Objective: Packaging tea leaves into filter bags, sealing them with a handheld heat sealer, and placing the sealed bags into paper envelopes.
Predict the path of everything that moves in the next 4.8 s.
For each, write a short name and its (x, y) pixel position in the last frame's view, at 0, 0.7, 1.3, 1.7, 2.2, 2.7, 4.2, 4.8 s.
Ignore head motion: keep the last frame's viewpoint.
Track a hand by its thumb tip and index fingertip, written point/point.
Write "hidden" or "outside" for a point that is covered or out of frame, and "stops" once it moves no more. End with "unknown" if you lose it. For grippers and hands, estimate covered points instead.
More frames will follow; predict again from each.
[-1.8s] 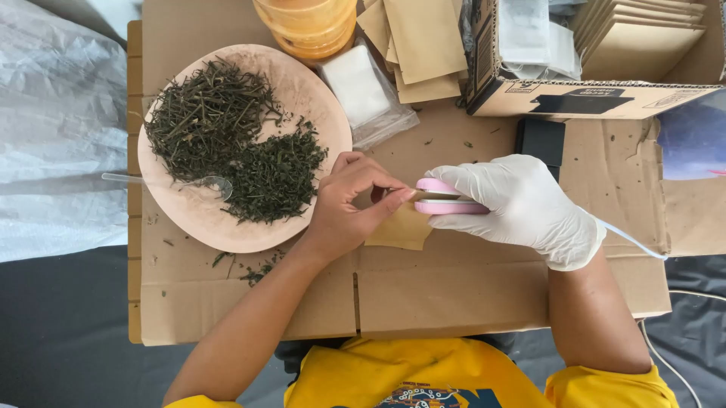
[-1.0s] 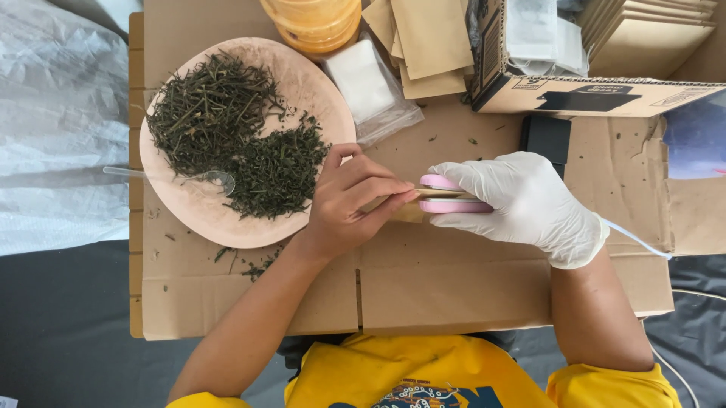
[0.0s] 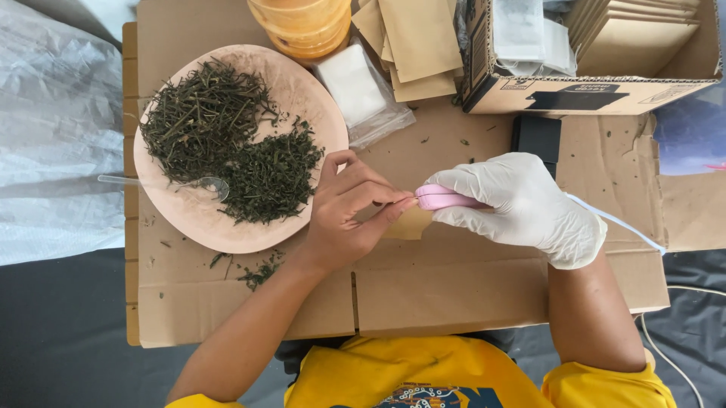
pink handheld heat sealer: (451, 199) (469, 178) (493, 173) (454, 211) (475, 202) (450, 233) (415, 183) (457, 210)
brown paper envelope: (408, 221) (402, 203) (390, 234) (387, 248) (374, 245) (376, 266) (367, 161) (375, 157)
left hand: (414, 197)/(408, 199) (396, 183)/(390, 184) (383, 174)/(389, 176) (416, 200)/(424, 207) (403, 197)/(394, 206) (414, 224)/(407, 225) (405, 196)/(420, 218) (406, 198)/(409, 226)
right hand: (432, 218)/(432, 186) (448, 202)/(447, 170) (476, 199)/(469, 146) (433, 220)/(426, 189) (466, 229)/(447, 181) (439, 256)/(425, 233) (405, 181)/(397, 201) (408, 182)/(413, 209)

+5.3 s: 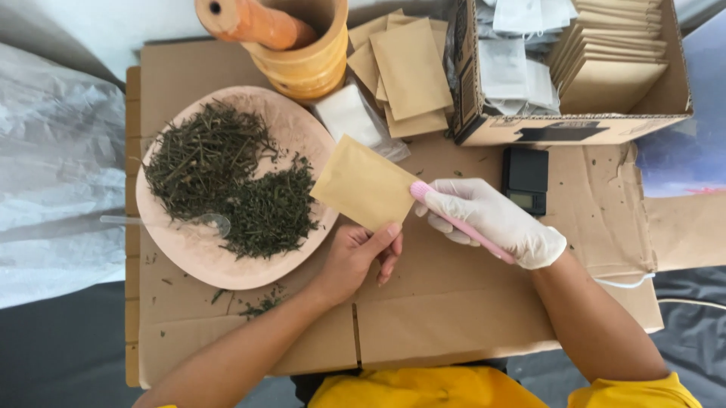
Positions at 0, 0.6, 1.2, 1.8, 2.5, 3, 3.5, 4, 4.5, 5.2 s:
pink handheld heat sealer: (463, 226) (458, 239) (451, 237) (493, 198) (453, 197) (452, 200) (420, 221) (420, 214) (427, 195) (423, 191)
brown paper envelope: (365, 186) (360, 193) (369, 180) (366, 194) (355, 191) (359, 193) (370, 200) (377, 194) stops
left hand: (396, 225)/(401, 252) (395, 227)/(405, 252) (401, 218)/(408, 246) (399, 229)/(407, 256) (395, 224)/(410, 242) (398, 226)/(412, 253) (408, 234)/(420, 255) (410, 232)/(421, 258) (406, 227)/(415, 254) (407, 226)/(413, 251)
right hand: (420, 191)/(416, 214) (412, 206)/(415, 231) (408, 205)/(408, 227) (473, 151)/(459, 174) (421, 206)/(442, 168) (454, 194)/(428, 165) (416, 217)/(402, 224) (426, 211)/(411, 216) (430, 189)/(427, 216) (420, 186)/(425, 212)

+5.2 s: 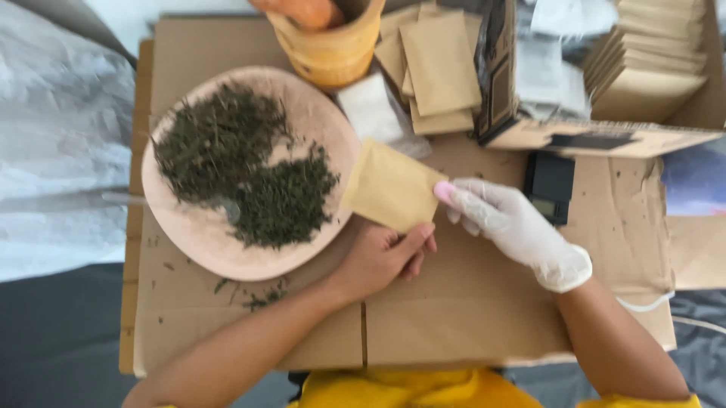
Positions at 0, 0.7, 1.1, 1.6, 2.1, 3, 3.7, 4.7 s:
pink handheld heat sealer: (446, 193) (447, 191) (437, 207) (450, 189) (489, 173) (446, 204) (469, 185) (470, 216)
brown paper envelope: (394, 188) (394, 183) (392, 180) (397, 175) (396, 180) (413, 176) (413, 162) (368, 213)
left hand: (427, 227)/(431, 254) (428, 222)/(435, 249) (428, 218)/(436, 245) (430, 213)/(433, 242) (431, 217)/(438, 240) (435, 224)/(438, 250) (429, 214)/(431, 244) (435, 223)/(452, 205)
right hand: (444, 187)/(446, 215) (449, 185)/(446, 215) (434, 204)/(436, 229) (453, 184)/(452, 216) (494, 163)/(482, 195) (447, 205)/(452, 226) (466, 180)/(463, 192) (455, 230)/(465, 196)

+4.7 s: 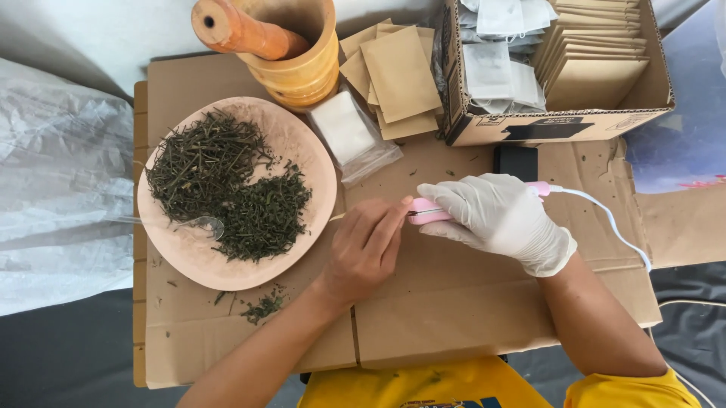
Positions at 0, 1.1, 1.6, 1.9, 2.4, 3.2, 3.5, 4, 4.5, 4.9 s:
pink handheld heat sealer: (437, 211) (474, 185) (437, 231) (434, 237) (431, 230) (436, 212) (445, 199) (435, 212) (437, 228) (435, 226)
brown paper envelope: (338, 216) (367, 199) (414, 226) (415, 236) (393, 224) (401, 214) (392, 204) (401, 219) (412, 230) (408, 229)
left hand: (401, 220)/(411, 202) (339, 209)/(343, 205) (407, 242)/(409, 239) (405, 246)/(407, 240) (406, 242)/(406, 234) (389, 215)/(390, 221) (362, 203)/(366, 203) (388, 216)/(385, 212) (405, 232)/(404, 229) (402, 231)/(401, 228)
right hand: (425, 226)/(430, 193) (457, 200)/(454, 165) (419, 255)/(416, 195) (418, 258)/(413, 201) (419, 244)/(418, 202) (422, 224)/(424, 187) (428, 210)/(430, 176) (418, 231)/(416, 185) (420, 245)/(419, 199) (419, 242)/(417, 202)

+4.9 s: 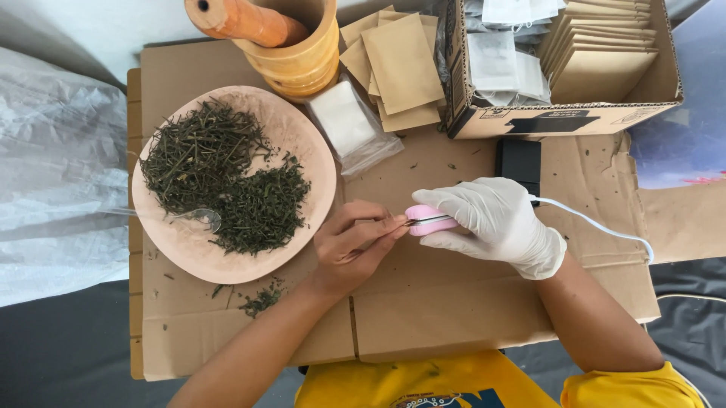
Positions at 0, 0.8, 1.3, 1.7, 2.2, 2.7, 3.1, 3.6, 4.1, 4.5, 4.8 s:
pink handheld heat sealer: (436, 220) (434, 203) (462, 175) (432, 217) (424, 208) (433, 198) (442, 195) (450, 185) (413, 196) (443, 227) (443, 227)
brown paper envelope: (408, 223) (394, 218) (371, 216) (409, 228) (394, 228) (387, 222) (378, 219) (320, 198) (358, 210) (379, 202) (456, 170)
left hand: (403, 225)/(401, 222) (384, 213)/(383, 211) (330, 203)/(336, 201) (391, 223)/(390, 220) (386, 222)/(388, 220) (371, 207)/(371, 204) (349, 205)/(352, 200) (276, 197)/(281, 190) (309, 205)/(316, 196) (329, 207)/(332, 197) (435, 190)/(428, 149)
right hand: (419, 235)/(418, 195) (425, 218)/(424, 188) (438, 204)/(450, 173) (406, 248)/(412, 202) (406, 240)/(412, 210) (407, 230)/(420, 203) (412, 228)/(422, 200) (421, 214)/(431, 192) (392, 249)/(403, 195) (415, 206)/(416, 195) (487, 167)/(489, 155)

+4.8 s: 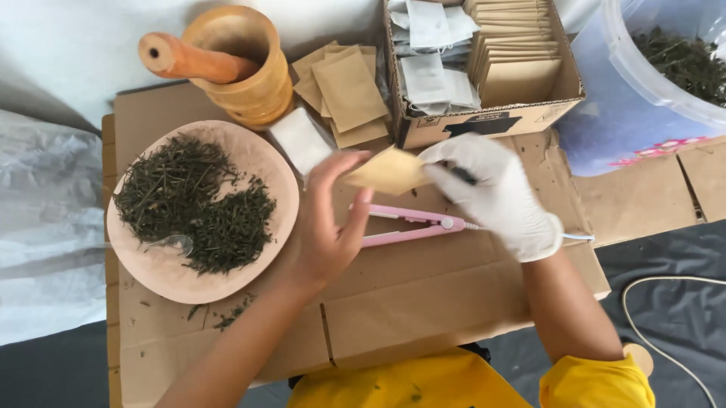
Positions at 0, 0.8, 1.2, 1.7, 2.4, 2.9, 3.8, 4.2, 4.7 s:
brown paper envelope: (388, 171) (523, 73) (513, 86) (511, 89) (519, 78) (515, 81) hidden hidden hidden
left hand: (368, 189)/(356, 154) (505, 70)/(508, 60) (501, 87)/(499, 83) (491, 87)/(491, 85) (490, 86)/(484, 82) (502, 99)/(494, 109) (505, 91)/(496, 103) (502, 84)/(497, 93) (502, 81)/(495, 89)
right hand: (419, 168)/(418, 157) (562, 48)/(551, 40) (528, 74)/(529, 70) (526, 78)/(534, 74) (513, 88)/(527, 118) (519, 87)/(528, 120) (508, 64)/(510, 75) (514, 71)/(517, 87) (512, 71)/(519, 81)

